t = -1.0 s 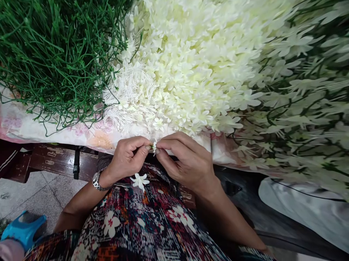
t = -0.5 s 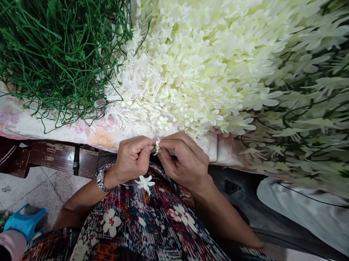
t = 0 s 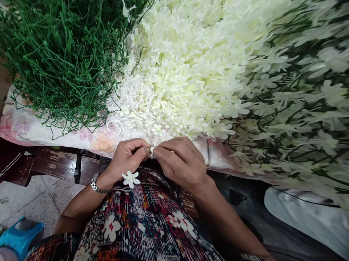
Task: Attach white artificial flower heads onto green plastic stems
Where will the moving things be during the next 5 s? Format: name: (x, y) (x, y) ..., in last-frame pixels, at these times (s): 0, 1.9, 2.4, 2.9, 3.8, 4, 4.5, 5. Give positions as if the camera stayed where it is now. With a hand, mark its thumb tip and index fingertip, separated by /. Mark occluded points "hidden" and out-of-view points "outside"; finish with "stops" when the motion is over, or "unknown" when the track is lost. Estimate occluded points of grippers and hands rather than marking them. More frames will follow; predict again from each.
left hand: (150, 150)/(151, 157) (134, 142)/(137, 131) (133, 143)/(139, 135) (135, 143)/(142, 135) (131, 144)/(139, 138) (134, 144)/(142, 138) stops

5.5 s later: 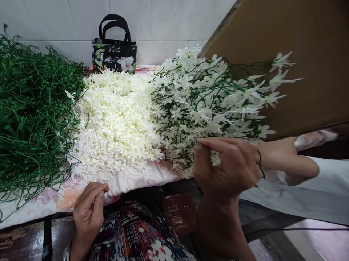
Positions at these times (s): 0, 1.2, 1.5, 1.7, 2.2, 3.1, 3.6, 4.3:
white plastic stamen: hidden hidden hidden hidden hidden (117, 189) (134, 180) (122, 168)
left hand: (103, 195)/(108, 187) (109, 196)/(116, 189) (100, 195)/(105, 187) (88, 192)/(92, 183) (92, 187)/(96, 186) (115, 191)/(118, 191) (111, 168)/(114, 171) (112, 171)/(117, 170)

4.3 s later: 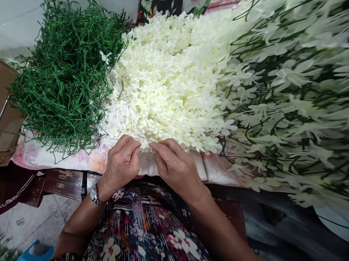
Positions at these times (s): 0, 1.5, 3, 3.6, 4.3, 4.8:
green plastic stem: hidden hidden hidden (81, 151) (121, 169) (123, 170)
white flower head: (143, 146) (140, 157) (151, 165) (148, 166) (142, 167) (142, 180)
left hand: (138, 147)/(144, 148) (137, 155)/(136, 152) (109, 145)/(106, 133) (86, 155)/(79, 145) (114, 171)/(107, 159) (127, 170)/(130, 163)
right hand: (159, 153)/(149, 145) (149, 161)/(139, 152) (151, 166)/(147, 165) (150, 167)/(146, 165) (142, 170)/(138, 169) (147, 179)/(141, 179)

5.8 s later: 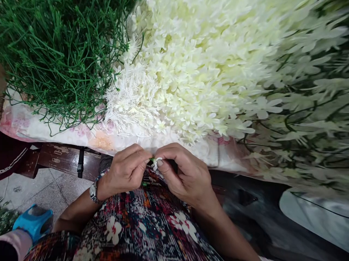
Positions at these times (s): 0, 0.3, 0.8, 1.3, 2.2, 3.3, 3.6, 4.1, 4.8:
green plastic stem: (147, 164) (148, 165) (143, 162) (143, 163) (144, 160) (138, 158) (138, 156) (136, 155) (140, 157)
white flower head: (156, 163) (157, 163) (153, 158) (153, 158) (150, 158) (144, 154) (142, 153) (141, 152) (145, 154)
left hand: (146, 160)/(155, 161) (147, 160)/(154, 163) (147, 157)/(153, 160) (148, 157)/(155, 158) (141, 155)/(148, 160) (143, 156)/(145, 160) (143, 155)/(144, 158) (140, 154)/(142, 157) (142, 155)/(146, 157)
right hand: (159, 162)/(157, 160) (158, 162)/(157, 162) (156, 160)/(156, 150) (156, 159)/(157, 153) (152, 157)/(150, 158) (146, 156)/(147, 154) (147, 157)/(142, 154) (145, 162)/(140, 152) (150, 156)/(145, 155)

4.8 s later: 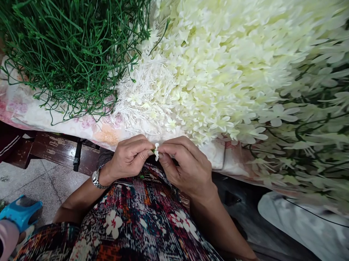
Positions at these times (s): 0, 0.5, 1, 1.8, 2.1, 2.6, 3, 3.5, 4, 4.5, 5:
green plastic stem: (151, 154) (151, 150) (150, 148) (152, 151) (150, 147) (149, 144) (150, 144) (151, 145) (150, 145) (149, 144) (143, 146)
white flower head: (156, 152) (157, 147) (157, 146) (158, 148) (155, 143) (153, 141) (155, 145) (156, 145) (156, 144) (154, 142) (151, 147)
left hand: (153, 151)/(156, 154) (151, 146)/(156, 150) (153, 144)/(156, 151) (154, 147)/(157, 153) (151, 143)/(154, 149) (149, 141)/(152, 147) (151, 142)/(153, 149) (153, 144)/(154, 147) (149, 142)/(152, 150) (149, 141)/(149, 151) (146, 144)/(146, 146)
right hand: (160, 154)/(157, 152) (161, 149)/(159, 148) (161, 146)/(159, 147) (162, 148)/(161, 149) (159, 146)/(158, 146) (157, 143)/(154, 142) (161, 149)/(157, 146) (162, 147)/(160, 148) (161, 146)/(157, 146) (157, 146)/(154, 146) (165, 154)/(164, 147)

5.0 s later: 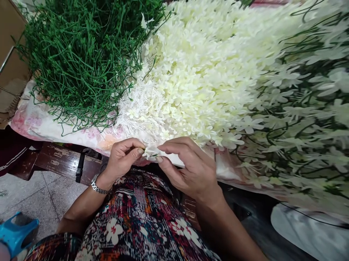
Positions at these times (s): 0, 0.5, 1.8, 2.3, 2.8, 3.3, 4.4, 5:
green plastic stem: (142, 152) (147, 151) (130, 163) (112, 151) (128, 143) (167, 140) (146, 132) (151, 137)
white flower head: (149, 152) (152, 150) (119, 168) (103, 152) (122, 144) hidden (134, 129) (140, 141)
white plastic stamen: hidden hidden hidden hidden (153, 142) (189, 144) (166, 138) (165, 142)
left hand: (145, 150)/(145, 152) (148, 151)/(151, 153) (136, 165)/(135, 162) (116, 149)/(117, 151) (131, 143)/(133, 143) (158, 139)/(171, 134) (160, 135)/(158, 132) (162, 140)/(163, 136)
right hand: (161, 158)/(159, 151) (157, 152)/(153, 150) (145, 169)/(137, 165) (135, 144)/(134, 144) (159, 146)/(156, 145) (191, 150)/(189, 140) (174, 145)/(167, 137) (169, 146)/(163, 142)

